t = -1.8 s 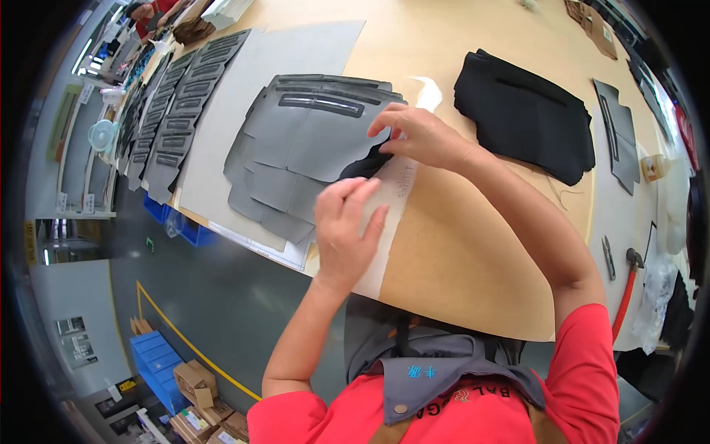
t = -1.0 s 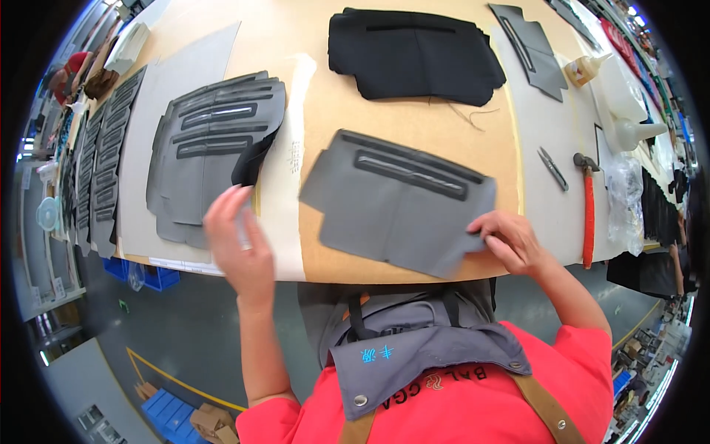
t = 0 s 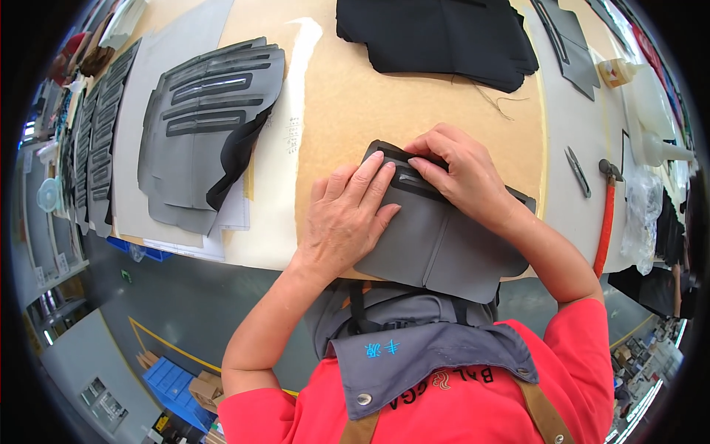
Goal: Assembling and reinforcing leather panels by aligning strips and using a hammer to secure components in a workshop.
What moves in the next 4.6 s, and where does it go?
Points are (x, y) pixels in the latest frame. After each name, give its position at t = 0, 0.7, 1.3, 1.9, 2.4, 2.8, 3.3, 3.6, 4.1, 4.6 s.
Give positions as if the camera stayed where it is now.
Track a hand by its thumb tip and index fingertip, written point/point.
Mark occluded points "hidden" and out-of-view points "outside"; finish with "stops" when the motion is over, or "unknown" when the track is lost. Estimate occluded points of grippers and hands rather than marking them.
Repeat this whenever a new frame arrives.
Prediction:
grey leather panel with slot: (444, 228) (441, 232) (436, 229) (429, 231) (425, 231) (424, 233) (421, 232) (417, 233) (414, 236) (412, 237)
left hand: (390, 208)/(388, 166) (391, 214)/(389, 169) (377, 186)/(385, 149) (368, 194)/(396, 160) (383, 201)/(413, 164) (392, 203)/(421, 168) (408, 211)/(436, 178) (415, 212)/(429, 176) (420, 217)/(451, 186) (433, 224)/(455, 188)
right hand: (418, 162)/(414, 152) (416, 178)/(392, 155) (425, 169)/(409, 153) (437, 182)/(417, 164) (450, 184)/(443, 166) (454, 195)/(440, 180) (467, 200)/(452, 176) (466, 204)/(450, 187) (479, 213)/(468, 188) (487, 219)/(471, 203)

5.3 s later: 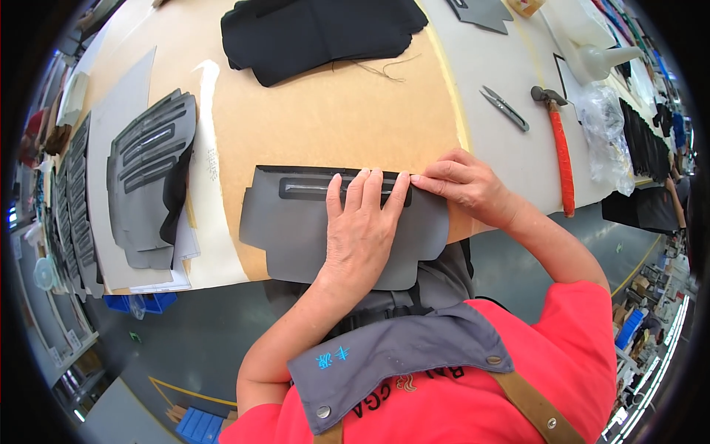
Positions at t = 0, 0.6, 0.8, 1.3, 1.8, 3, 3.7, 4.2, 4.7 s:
grey leather panel with slot: (344, 226) (353, 180) (354, 190) (350, 201) (352, 198) (366, 202) (362, 202) (366, 200) (359, 196)
metal thread snips: (505, 109) (505, 109) (505, 109) (505, 109) (505, 109) (506, 95) (359, 201) (360, 196) (393, 179)
left hand: (372, 212)/(402, 173) (309, 163)/(307, 158) (318, 182)/(318, 176) (300, 194)/(316, 195) (307, 198)/(310, 193) (312, 198)/(318, 202) (309, 202)/(314, 202) (314, 202)/(322, 200) (247, 196)/(265, 182)
right hand: (440, 186)/(416, 177) outside (375, 215)/(352, 188) (357, 217)/(343, 166) (337, 229)/(336, 158) (513, 105)/(508, 90) (365, 214)/(360, 188) (372, 203)/(372, 179) (370, 186)/(385, 183)

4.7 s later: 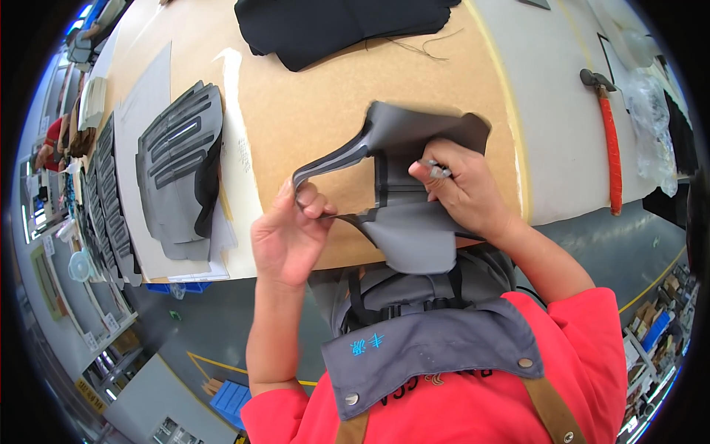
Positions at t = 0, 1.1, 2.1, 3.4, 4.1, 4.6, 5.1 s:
grey leather panel with slot: (402, 189) (401, 198) (406, 312) (389, 200) stops
metal thread snips: (437, 170) (553, 99) stops
left hand: (283, 192)/(301, 176) (322, 198)/(321, 173) (227, 315)/(308, 239) (318, 188)/(315, 176) stops
right hand: (413, 176)/(429, 173) (469, 144)/(463, 134) (601, 235)/(536, 194) (453, 158)/(460, 153) (465, 153)/(469, 155) (453, 155)/(465, 151) (463, 154)/(470, 156)

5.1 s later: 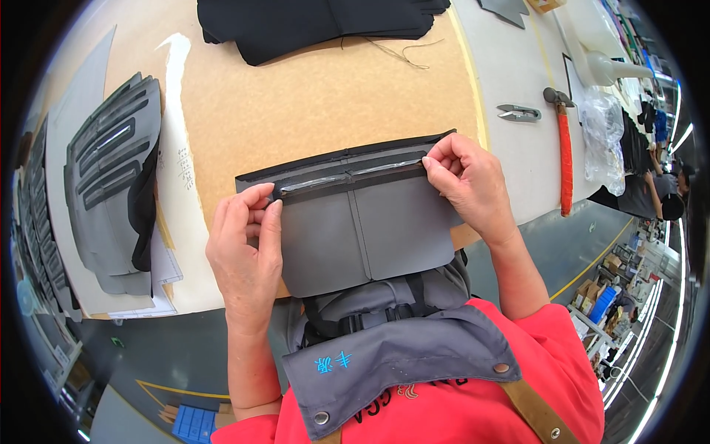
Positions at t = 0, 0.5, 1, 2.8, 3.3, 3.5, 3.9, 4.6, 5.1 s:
grey leather panel with slot: (355, 215) (351, 218) (355, 214) (359, 217) (360, 217) (360, 218) (360, 228) (358, 232) (358, 233)
left hand: (274, 204)/(269, 188) (265, 205)/(263, 189) (276, 202)/(264, 193) (274, 196)/(256, 190) (280, 194)/(267, 188) (280, 195)/(269, 189) (286, 191)/(274, 185) (285, 226)/(289, 208) (282, 229)/(293, 202)
right hand: (428, 164)/(434, 165) (426, 164)/(437, 164) (431, 163)/(441, 155) (432, 156)/(440, 149) (321, 191)/(323, 176) (324, 189)/(328, 178) (323, 197)/(324, 186) (341, 207)/(312, 199) (346, 213)/(311, 200)

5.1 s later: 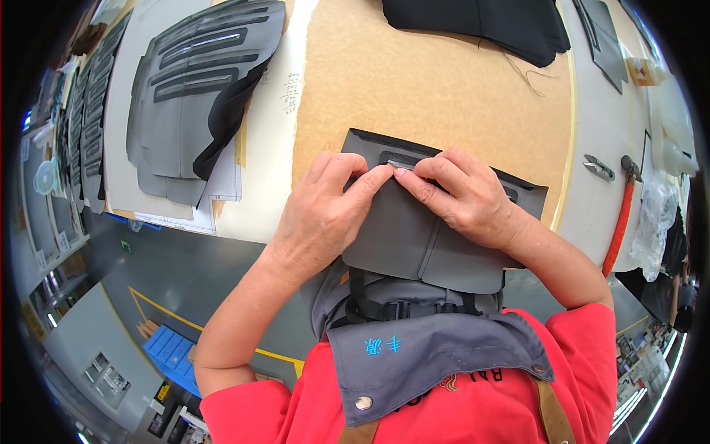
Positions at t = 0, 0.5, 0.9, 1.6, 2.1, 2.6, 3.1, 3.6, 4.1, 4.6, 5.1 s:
grey leather panel with slot: (436, 219) (436, 219) (436, 217) (419, 214) (420, 212) (418, 212) (416, 215) stops
left hand: (363, 189)/(387, 166) (343, 208)/(380, 176) (343, 207)/(381, 173) (336, 191)/(373, 158) (342, 190)/(379, 158) (357, 200)/(383, 164) (369, 206)/(393, 169) (378, 213)/(403, 173) (387, 217)/(416, 178) (394, 219)/(413, 183) (393, 224)/(424, 190)
right hand: (429, 197)/(405, 171) (427, 200)/(406, 175) (428, 200)/(406, 174) (412, 185)/(383, 159) (424, 179)/(402, 164) (435, 189)/(414, 164) (441, 192)/(424, 170) (444, 192)/(433, 175) (452, 202)/(433, 184) (458, 206)/(443, 188) (457, 214)/(440, 192)

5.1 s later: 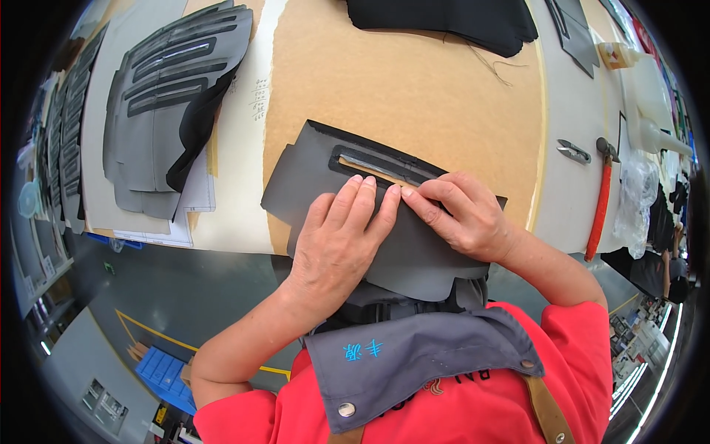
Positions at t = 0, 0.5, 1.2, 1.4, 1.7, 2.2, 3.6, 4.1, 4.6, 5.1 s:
left hand: (368, 225)/(396, 188) (365, 226)/(395, 189) (364, 226)/(397, 193) (364, 225)/(395, 193) (369, 225)/(395, 189) (369, 224)/(402, 189) (395, 235)/(422, 200) (402, 238)/(430, 206) (409, 244)/(436, 212) (404, 245)/(433, 213)
right hand: (432, 210)/(413, 189) (432, 210)/(417, 192) (431, 205)/(421, 194) (434, 212)/(421, 198) (433, 208)/(426, 193) (444, 212)/(424, 197) (453, 216)/(448, 207) (460, 222)/(461, 212) (463, 227)/(457, 220) (469, 236)/(454, 222)

